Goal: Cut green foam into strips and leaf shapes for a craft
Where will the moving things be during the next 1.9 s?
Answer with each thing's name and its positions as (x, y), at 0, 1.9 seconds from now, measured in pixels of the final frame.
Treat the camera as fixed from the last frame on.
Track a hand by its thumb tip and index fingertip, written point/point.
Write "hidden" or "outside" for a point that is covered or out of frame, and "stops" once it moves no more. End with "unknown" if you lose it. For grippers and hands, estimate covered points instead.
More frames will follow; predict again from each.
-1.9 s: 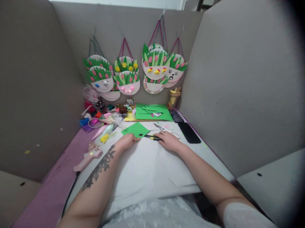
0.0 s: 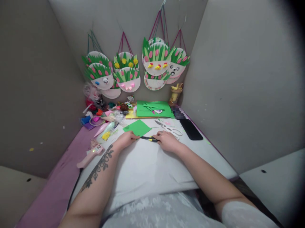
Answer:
black and yellow utility knife: (151, 139) (143, 147)
right hand: (159, 141)/(153, 138) (152, 148)/(144, 144)

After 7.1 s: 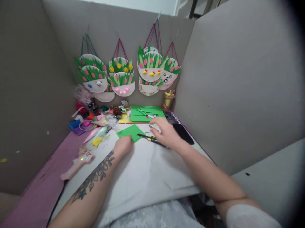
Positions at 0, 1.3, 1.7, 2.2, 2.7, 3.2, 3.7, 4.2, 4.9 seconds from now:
black and yellow utility knife: (153, 140) (161, 132) (158, 137) (156, 136) stops
white-handled scissors: (153, 127) (153, 127) (153, 127) (153, 127) (153, 127) (153, 127) (165, 135) (166, 129) (144, 139)
green foam strip: hidden (139, 138) (135, 131) (145, 132) (144, 134) (126, 134) (120, 131) (119, 131) (112, 127)
left hand: (131, 142)/(130, 143) (132, 143)/(129, 145) (129, 136)/(129, 140) (139, 138)/(138, 144) (136, 138)/(133, 143) (140, 135)/(136, 142) (132, 131)/(129, 136) (130, 131)/(128, 136) (128, 129)/(124, 129)

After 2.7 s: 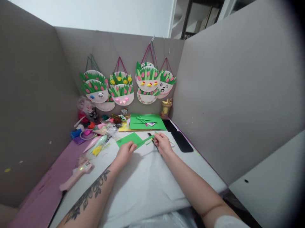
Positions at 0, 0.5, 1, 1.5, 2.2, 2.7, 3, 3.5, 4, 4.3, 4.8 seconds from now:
white-handled scissors: (170, 144) (170, 144) (164, 142) (165, 136) (138, 148) (133, 151) (133, 151) (133, 151) (136, 150) stops
green foam strip: (143, 141) (126, 141) (119, 139) (119, 138) (112, 135) (110, 136) (111, 136) (112, 136) (115, 133) stops
left hand: (135, 145)/(132, 151) (139, 143)/(136, 150) (131, 138)/(129, 144) (130, 138)/(128, 143) (127, 137)/(123, 137) (126, 139)/(122, 139) (126, 140)/(122, 139) (126, 140)/(123, 139) (123, 137)/(118, 138) stops
right hand: (155, 133)/(157, 137) (138, 146)/(141, 148) (168, 146)/(168, 143) (175, 140)/(173, 137) (143, 161)/(141, 155) (144, 163)/(142, 159) (144, 164)/(142, 160) (145, 164)/(142, 160) (148, 162)/(145, 159) (148, 162)/(147, 160) (149, 162)/(148, 160)

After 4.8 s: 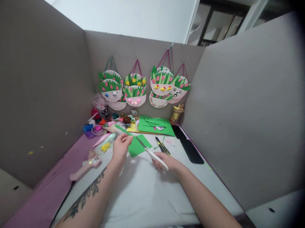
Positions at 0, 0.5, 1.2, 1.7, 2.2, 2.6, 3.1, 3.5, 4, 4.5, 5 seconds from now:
white-handled scissors: (151, 152) (152, 152) (150, 152) (151, 152) (150, 152) (151, 152) (156, 151) (158, 143) (155, 144) (147, 155) (147, 155)
green foam strip: (126, 132) (127, 132) (130, 133) (131, 133) (132, 135) (133, 136) (122, 141) (147, 149) (140, 139) (122, 133) (123, 133)
left hand: (133, 136)/(129, 136) (134, 137)/(129, 136) (136, 138)/(131, 138) (138, 140)/(133, 138) (140, 141)/(133, 138) (140, 141)/(134, 138) (127, 137)/(128, 138) (144, 148)/(145, 145) (145, 145)/(142, 149) (131, 136)/(129, 139) (133, 137)/(131, 140)
right hand: (156, 166)/(155, 164) (158, 166)/(157, 164) (157, 167)/(156, 164) (158, 167)/(156, 163) (158, 168)/(156, 163) (158, 166)/(156, 163) (156, 163)/(156, 160) (151, 153)/(153, 151) (149, 156)/(152, 153) (149, 172)/(149, 166) (147, 169)/(148, 166)

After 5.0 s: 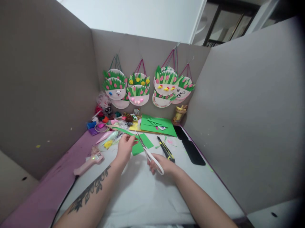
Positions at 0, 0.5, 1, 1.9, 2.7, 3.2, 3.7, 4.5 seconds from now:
green foam strip: (125, 131) (126, 132) (128, 131) (132, 131) (135, 134) (136, 136) stops
left hand: (135, 135)/(133, 138) (135, 136)/(133, 139) (137, 135)/(133, 139) (138, 136)/(136, 140) (141, 139)/(138, 142) stops
right hand: (148, 167)/(149, 164) (151, 168)/(151, 164) (152, 165)/(153, 163) (159, 166)/(157, 164) stops

